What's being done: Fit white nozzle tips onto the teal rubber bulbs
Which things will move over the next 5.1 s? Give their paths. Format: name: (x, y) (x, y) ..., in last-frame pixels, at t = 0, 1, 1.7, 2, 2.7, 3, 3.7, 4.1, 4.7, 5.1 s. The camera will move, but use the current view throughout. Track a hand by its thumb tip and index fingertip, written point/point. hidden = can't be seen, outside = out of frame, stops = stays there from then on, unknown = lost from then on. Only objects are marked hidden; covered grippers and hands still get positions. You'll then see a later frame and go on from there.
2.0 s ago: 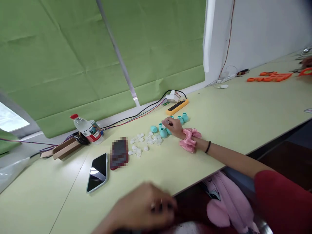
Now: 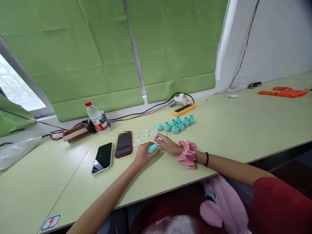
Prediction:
teal rubber bulb: (153, 149) (158, 150) (154, 150) (153, 154) (151, 156) (152, 153) (145, 147) (144, 144) (141, 142) (147, 147)
white nozzle tip: (158, 144) hidden (159, 147) (158, 150) (157, 147) (159, 144) (150, 140) (150, 140) (147, 137) (154, 144)
left hand: (159, 149)/(156, 147) (161, 151)/(157, 144) (162, 153)/(158, 154) (162, 158)/(159, 159) (155, 140)/(158, 159) (156, 140)/(160, 152) (149, 138)/(149, 144) (151, 141)/(150, 141) (148, 140)/(146, 139) (154, 146)/(153, 144)
right hand: (155, 139)/(156, 142) (156, 143)/(157, 146) (160, 140)/(157, 142) (157, 145)/(155, 147) (158, 143)/(155, 144) (158, 136)/(153, 136) (158, 143)/(156, 139) (160, 136)/(156, 135) (161, 139)/(157, 136) (161, 137)/(160, 134)

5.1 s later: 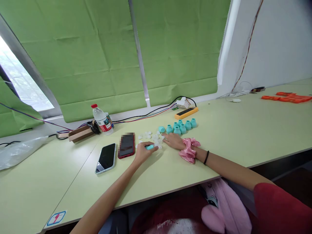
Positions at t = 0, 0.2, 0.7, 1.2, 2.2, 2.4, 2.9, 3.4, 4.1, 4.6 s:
teal rubber bulb: (150, 148) (150, 148) (149, 147) (149, 148) (151, 150) (150, 150) (152, 147) (184, 136) stops
translucent white nozzle cap: (161, 138) (162, 137) (158, 141) (158, 141) (157, 144) (157, 143) (158, 139) hidden hidden (185, 126)
left hand: (157, 147)/(156, 146) (157, 148)/(156, 145) (156, 147)/(155, 144) (156, 147)/(156, 142) (156, 148)/(155, 143) (156, 148)/(155, 143) (158, 145)/(158, 141) (156, 147)/(157, 146) (154, 149)/(154, 151) (150, 150)/(155, 148)
right hand: (164, 139)/(162, 136) (162, 137)/(165, 140) (159, 141)/(158, 140) (160, 139)/(159, 142) (159, 141)/(159, 145) (158, 141)/(159, 144) (158, 135)/(161, 140) (179, 120)/(181, 124) (182, 119)/(184, 121) (157, 145)/(154, 136)

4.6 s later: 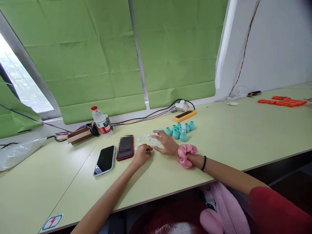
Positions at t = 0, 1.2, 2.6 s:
right hand: (156, 147)/(153, 139) (157, 148)/(153, 146) (158, 153)/(154, 142)

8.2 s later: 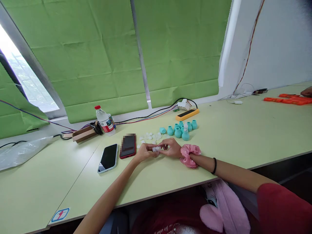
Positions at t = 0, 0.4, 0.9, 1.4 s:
left hand: (160, 154)/(161, 147) (157, 146)/(161, 147) stops

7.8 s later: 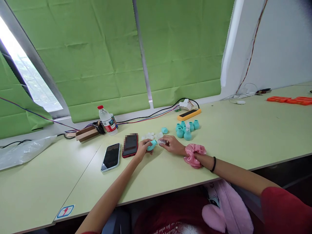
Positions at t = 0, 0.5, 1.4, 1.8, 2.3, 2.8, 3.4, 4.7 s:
teal rubber bulb: (152, 146) (154, 147) (162, 151) (160, 149) (151, 145) (149, 144) (149, 143) (150, 146)
left hand: (152, 144)/(154, 143) (161, 149)/(159, 148) (165, 155)/(161, 150) (164, 152)/(162, 145) (157, 144)/(156, 141) (154, 141)/(153, 140) (155, 141)/(154, 140) (158, 147)/(158, 144)
right hand: (160, 145)/(158, 142) (160, 142)/(162, 144) (159, 147)/(166, 149) (160, 141)/(163, 145) (167, 134)/(166, 135) (165, 142)/(161, 136) (160, 145)/(156, 143) (162, 145)/(158, 142)

